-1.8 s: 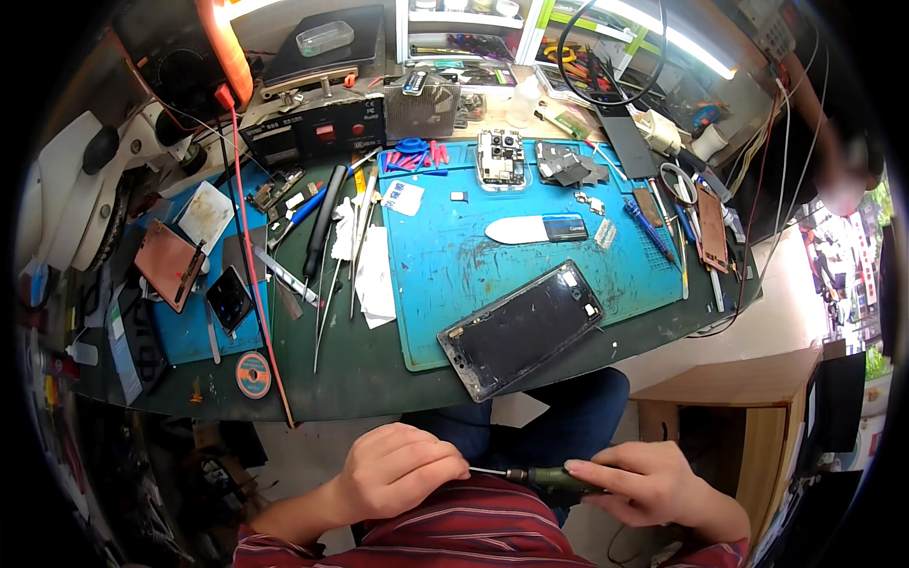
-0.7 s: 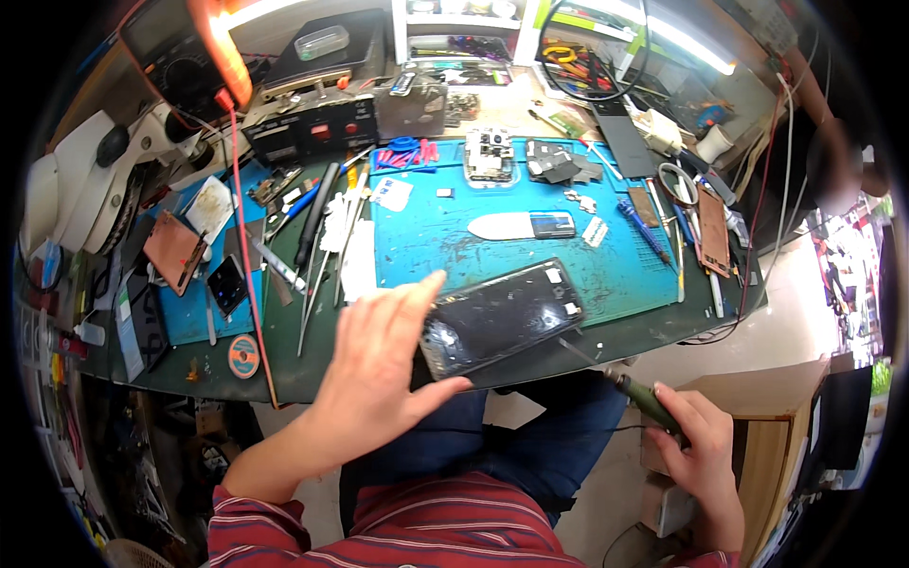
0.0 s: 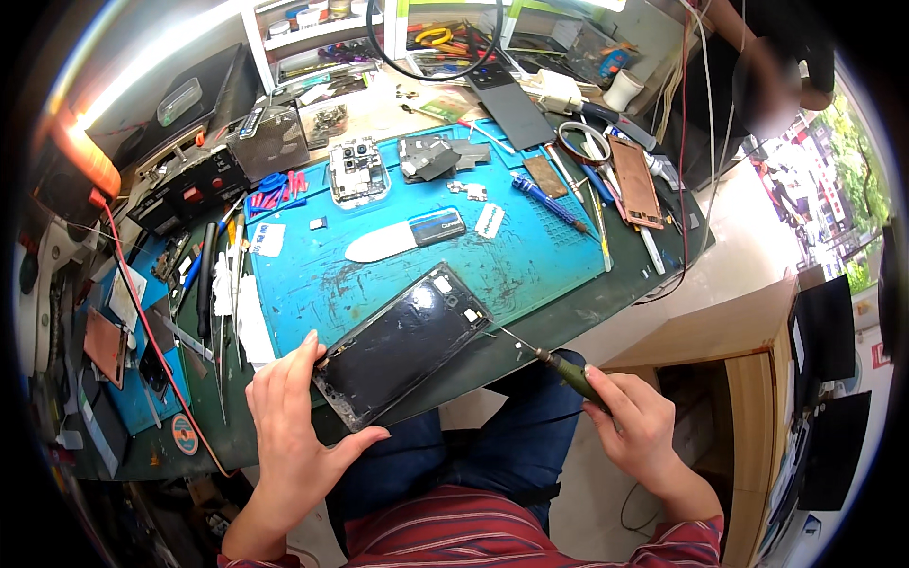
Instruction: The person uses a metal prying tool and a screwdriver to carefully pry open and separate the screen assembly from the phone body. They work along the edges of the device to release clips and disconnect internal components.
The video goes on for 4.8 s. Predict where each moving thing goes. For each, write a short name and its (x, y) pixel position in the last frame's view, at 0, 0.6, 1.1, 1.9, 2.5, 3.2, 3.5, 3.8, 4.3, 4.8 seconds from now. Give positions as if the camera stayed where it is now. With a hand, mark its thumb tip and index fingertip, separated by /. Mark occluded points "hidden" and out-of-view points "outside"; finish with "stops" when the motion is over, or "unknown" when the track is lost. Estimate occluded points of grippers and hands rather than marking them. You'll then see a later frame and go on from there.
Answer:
green rotary tool with thin metal tip: (574, 378) (566, 385) (562, 388) (561, 387) (556, 388) (545, 397) (553, 393) (553, 401) (543, 400) (536, 402)
right hand: (588, 406)/(586, 369) (576, 415)/(575, 376) (571, 418)/(570, 379) (570, 417)/(572, 379) (564, 419)/(567, 381) (556, 426)/(555, 389) (559, 424)/(561, 385) (556, 427)/(560, 391) (548, 429)/(551, 394) (546, 433)/(546, 399)

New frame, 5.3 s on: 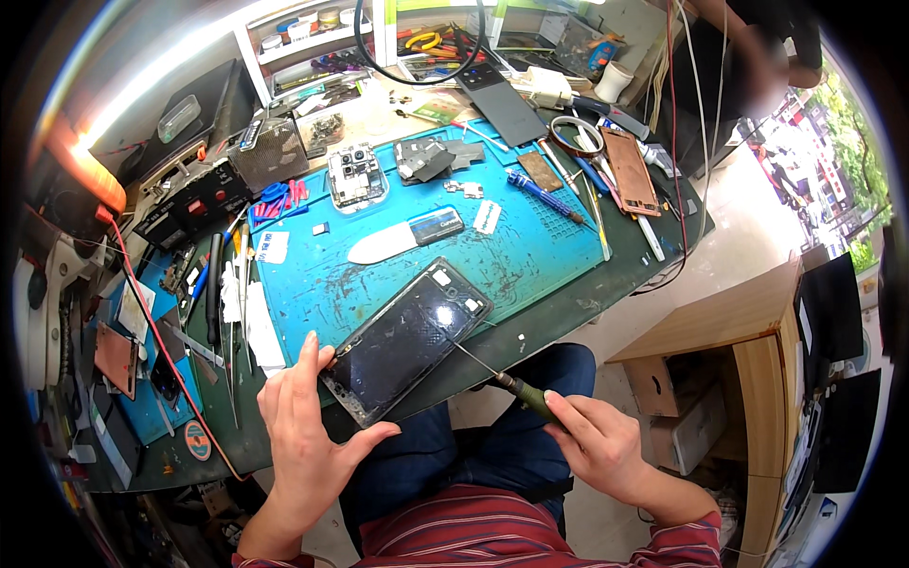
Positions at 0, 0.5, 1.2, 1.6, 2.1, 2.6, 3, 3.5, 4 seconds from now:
green rotary tool with thin metal tip: (537, 400) (532, 407) (525, 416) (513, 428) (516, 427) (512, 437) (524, 428) (506, 439) (515, 446)
left hand: (394, 433)/(308, 334) (395, 430)/(308, 334) (395, 427)/(309, 334) (397, 428)/(309, 334) (401, 427)/(312, 332) (402, 427)/(313, 330) (403, 428)/(315, 331) (404, 428)/(315, 330) (400, 435)/(333, 339)

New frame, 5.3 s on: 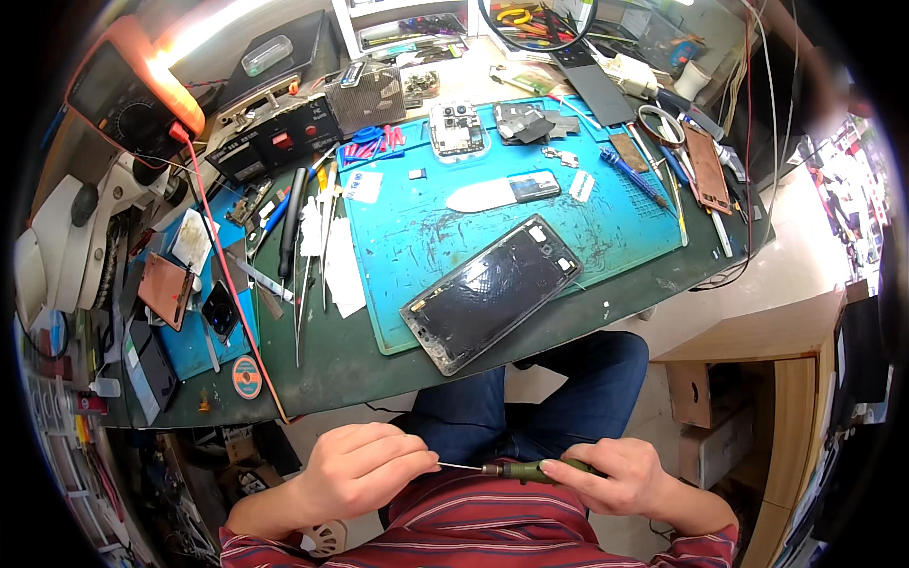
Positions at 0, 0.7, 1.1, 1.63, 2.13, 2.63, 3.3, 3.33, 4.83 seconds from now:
green rotary tool with thin metal tip: (534, 471) (614, 403) (592, 400) (585, 408) (583, 414) (577, 418) stops
left hand: (422, 468)/(429, 461) (378, 451)/(363, 450) (453, 388)/(391, 289) (455, 382)/(382, 280) (457, 382)/(378, 278) (458, 382)/(377, 277) (458, 383)/(377, 278) stops
right hand: (564, 479)/(541, 466) (621, 434)/(623, 397) (608, 422)/(599, 395) (602, 433)/(591, 405) (607, 439)/(590, 411) (601, 443)/(583, 415) (597, 441)/(581, 416) (597, 443)/(581, 417) (600, 453)/(577, 424)

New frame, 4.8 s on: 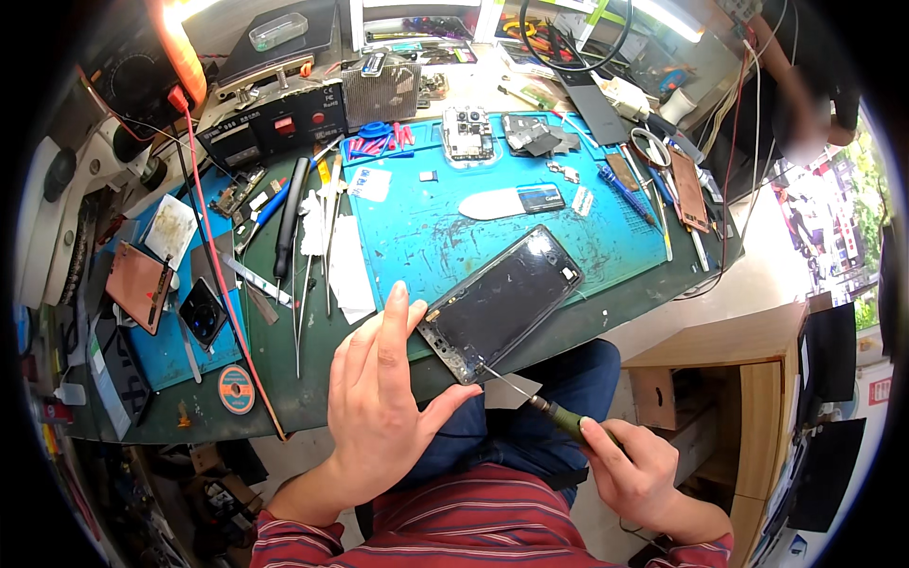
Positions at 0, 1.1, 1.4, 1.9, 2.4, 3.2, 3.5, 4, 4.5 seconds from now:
green rotary tool with thin metal tip: (571, 425) (564, 433) (565, 431) (563, 432) (569, 428) (573, 438) (558, 477) (582, 417) (567, 425)
left hand: (469, 390)/(399, 284) (470, 389)/(400, 286) (470, 389)/(399, 286) (469, 388)/(400, 283) (466, 388)/(400, 286) (467, 404)/(449, 331) (433, 452)/(438, 452) (409, 447)/(373, 413) (461, 388)/(393, 292)
right hand: (596, 451)/(579, 424) (590, 458)/(572, 431) (590, 455)/(573, 429) (584, 455)/(575, 428) (586, 451)/(580, 424) (591, 458)/(579, 436) (580, 490)/(564, 467) (599, 438)/(592, 411) (598, 446)/(578, 422)

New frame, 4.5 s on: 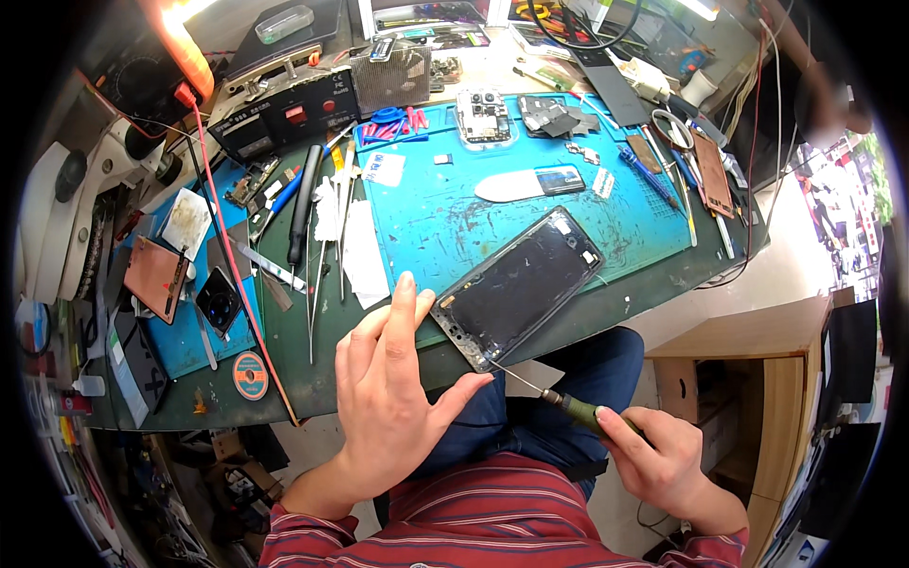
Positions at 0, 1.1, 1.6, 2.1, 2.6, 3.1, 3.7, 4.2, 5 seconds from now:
green rotary tool with thin metal tip: (587, 416) (582, 420) (573, 417) (573, 413) (578, 418) (571, 443) (607, 401) (579, 395) (568, 401)
right hand: (617, 439)/(597, 413) (609, 443)/(593, 418) (607, 444)/(584, 417) (619, 446)/(588, 412) (620, 445)/(591, 413) (606, 454)/(583, 436) (625, 429)/(618, 392) (625, 420)/(591, 390) (616, 437)/(583, 394)

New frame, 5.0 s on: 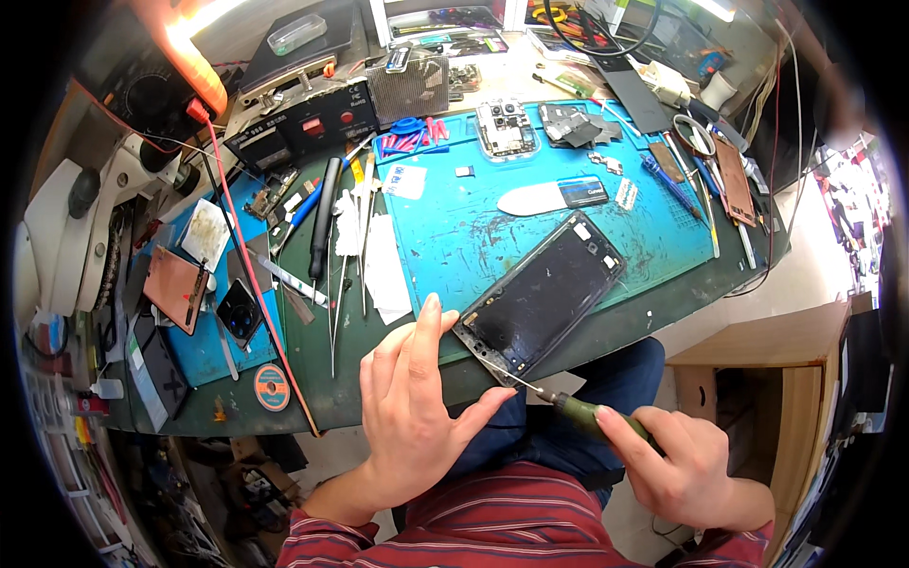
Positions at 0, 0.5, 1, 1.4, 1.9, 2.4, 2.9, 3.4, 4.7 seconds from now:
black phone screen assembly: (540, 298) (538, 298) (537, 297) (534, 299) (533, 288) (529, 326) (508, 332) stops
green rotary tool with thin metal tip: (587, 416) (582, 417) (574, 394) (641, 353) (717, 333) (683, 302) (669, 361) (666, 332) (667, 318)
left hand: (500, 388)/(431, 295) (499, 390)/(429, 297) (497, 387)/(425, 296) (494, 398)/(424, 298) (514, 339)/(531, 214) (517, 334)/(559, 301) (476, 331)/(528, 328) (463, 331)/(518, 307) (492, 413)/(522, 379)
right hand: (632, 451)/(602, 411) (624, 455)/(596, 414) (615, 437)/(585, 394) (652, 396)/(658, 343) (687, 362)/(710, 310) (659, 334)/(663, 334) (659, 391)/(674, 334) (683, 359)/(676, 316) (689, 343)/(677, 302)

